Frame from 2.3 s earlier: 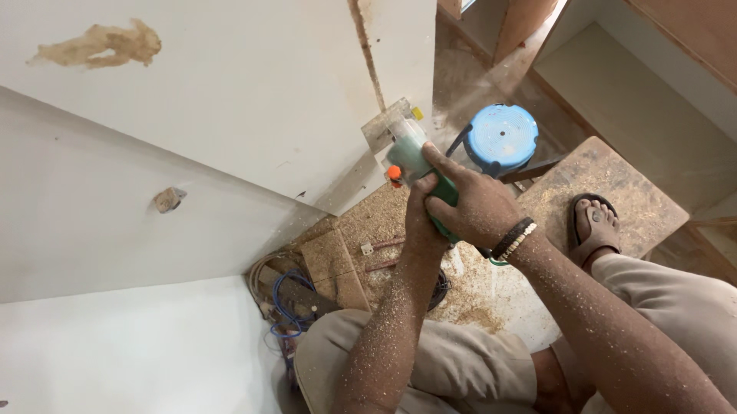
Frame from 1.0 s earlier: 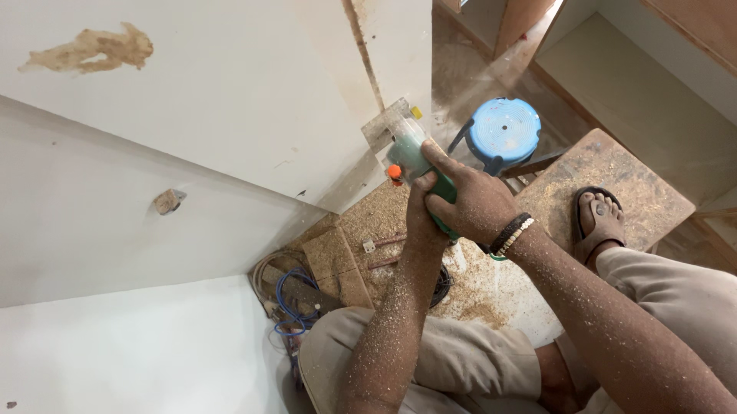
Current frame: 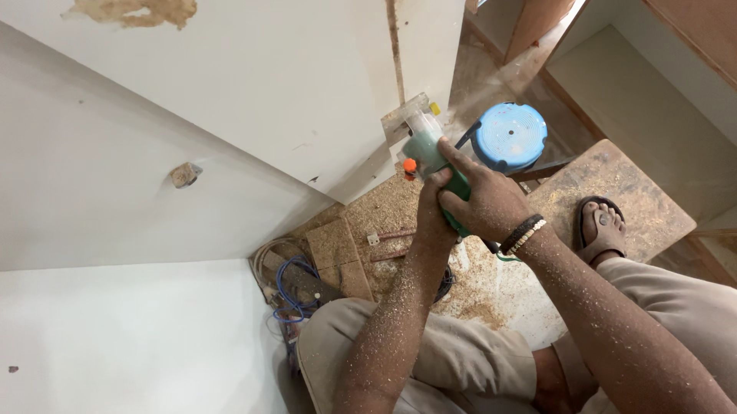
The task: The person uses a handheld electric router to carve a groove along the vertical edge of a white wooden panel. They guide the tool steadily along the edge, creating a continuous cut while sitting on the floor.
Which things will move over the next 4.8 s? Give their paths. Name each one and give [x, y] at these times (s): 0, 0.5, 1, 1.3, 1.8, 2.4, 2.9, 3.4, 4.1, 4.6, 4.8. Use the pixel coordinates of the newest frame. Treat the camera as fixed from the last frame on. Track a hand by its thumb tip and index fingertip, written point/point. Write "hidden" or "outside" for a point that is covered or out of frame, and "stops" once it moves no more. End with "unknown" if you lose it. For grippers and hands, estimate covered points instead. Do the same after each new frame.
green handheld electric router: [435, 162] [435, 162] [434, 163] [432, 164] [436, 164] [436, 167] [431, 169] [439, 176] [439, 180] [481, 205] [519, 218]
left hand: [444, 173]/[463, 160] [442, 172]/[463, 162] [443, 175]/[461, 160] [440, 174]/[458, 159] [446, 174]/[464, 163] [446, 177]/[458, 163] [444, 176]/[458, 161] [443, 172]/[457, 158] [449, 183]/[453, 163] [493, 202]/[489, 183] [537, 220]/[526, 203]
right hand: [448, 196]/[445, 141] [447, 198]/[444, 141] [448, 197]/[446, 139] [448, 199]/[445, 141] [449, 198]/[448, 141] [450, 202]/[443, 145] [443, 201]/[440, 148] [448, 198]/[466, 140] [438, 212]/[435, 148] [484, 231]/[477, 166] [527, 265]/[529, 191]

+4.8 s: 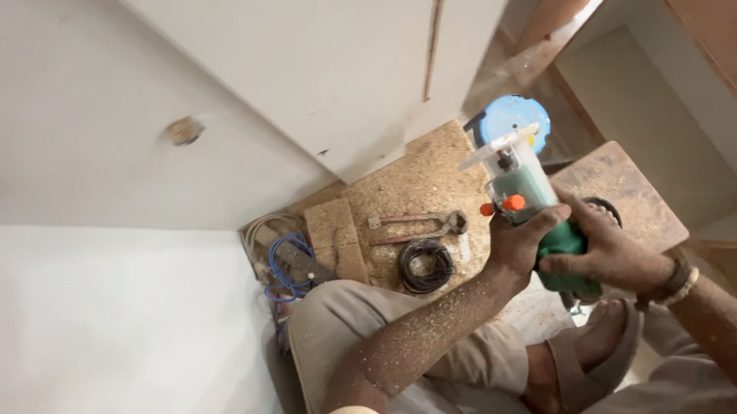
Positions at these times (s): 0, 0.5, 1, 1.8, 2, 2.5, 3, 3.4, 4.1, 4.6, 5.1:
green handheld electric router: [538, 210] [559, 199] [523, 184] [473, 153] [472, 149] [465, 145] [464, 143] [463, 142] [462, 146] [457, 146] [456, 148]
left hand: [559, 214]/[547, 196] [590, 215]/[569, 200] [562, 195]/[538, 183] [487, 152]/[482, 135] [486, 151]/[482, 137] [475, 143]/[474, 131] [476, 140]/[477, 128] [470, 143]/[469, 132] [473, 148]/[471, 145] [467, 150]/[465, 143] [466, 153]/[461, 146]
right hand: [541, 257]/[549, 185] [561, 261]/[565, 175] [520, 234]/[524, 160] [478, 191]/[491, 136] [474, 191]/[488, 133] [469, 187]/[486, 128] [477, 197]/[493, 130] [464, 215]/[487, 136] [462, 220]/[490, 134] [466, 216]/[482, 127] [463, 217]/[482, 133]

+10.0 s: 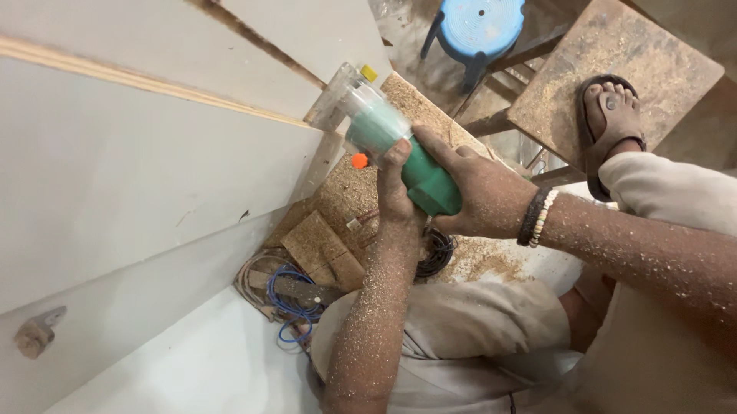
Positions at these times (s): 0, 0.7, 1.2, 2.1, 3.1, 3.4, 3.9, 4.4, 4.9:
green handheld electric router: [390, 143] [393, 142] [393, 142] [426, 133] [407, 128] [389, 124] stops
left hand: [401, 150]/[399, 127] [401, 149]/[402, 130] [402, 149]/[404, 131] [437, 142]/[442, 132] [425, 135]/[425, 112] [412, 131]/[419, 113] [415, 128]/[419, 107] [404, 129]/[405, 103] [396, 128]/[397, 102]
right hand: [438, 223]/[416, 117] [440, 222]/[419, 119] [439, 224]/[422, 122] [467, 221]/[454, 124] [421, 205]/[435, 105] [407, 197]/[420, 100] [402, 198]/[410, 92] [404, 202]/[415, 97] [405, 185]/[412, 95]

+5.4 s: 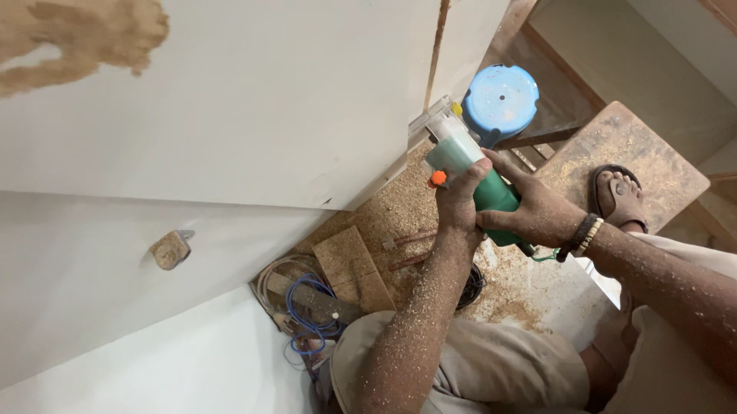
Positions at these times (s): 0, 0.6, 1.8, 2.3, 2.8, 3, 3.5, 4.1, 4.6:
green handheld electric router: [468, 169] [469, 169] [462, 176] [462, 176] [464, 177] [463, 176] [460, 178] [459, 178] [453, 177]
left hand: [482, 167]/[469, 149] [485, 168]/[465, 153] [479, 175]/[460, 163] [478, 176]/[460, 164] [479, 176]/[461, 165] [478, 177]/[461, 165] [477, 177]/[462, 164] [473, 177]/[458, 164] [469, 176]/[456, 167]

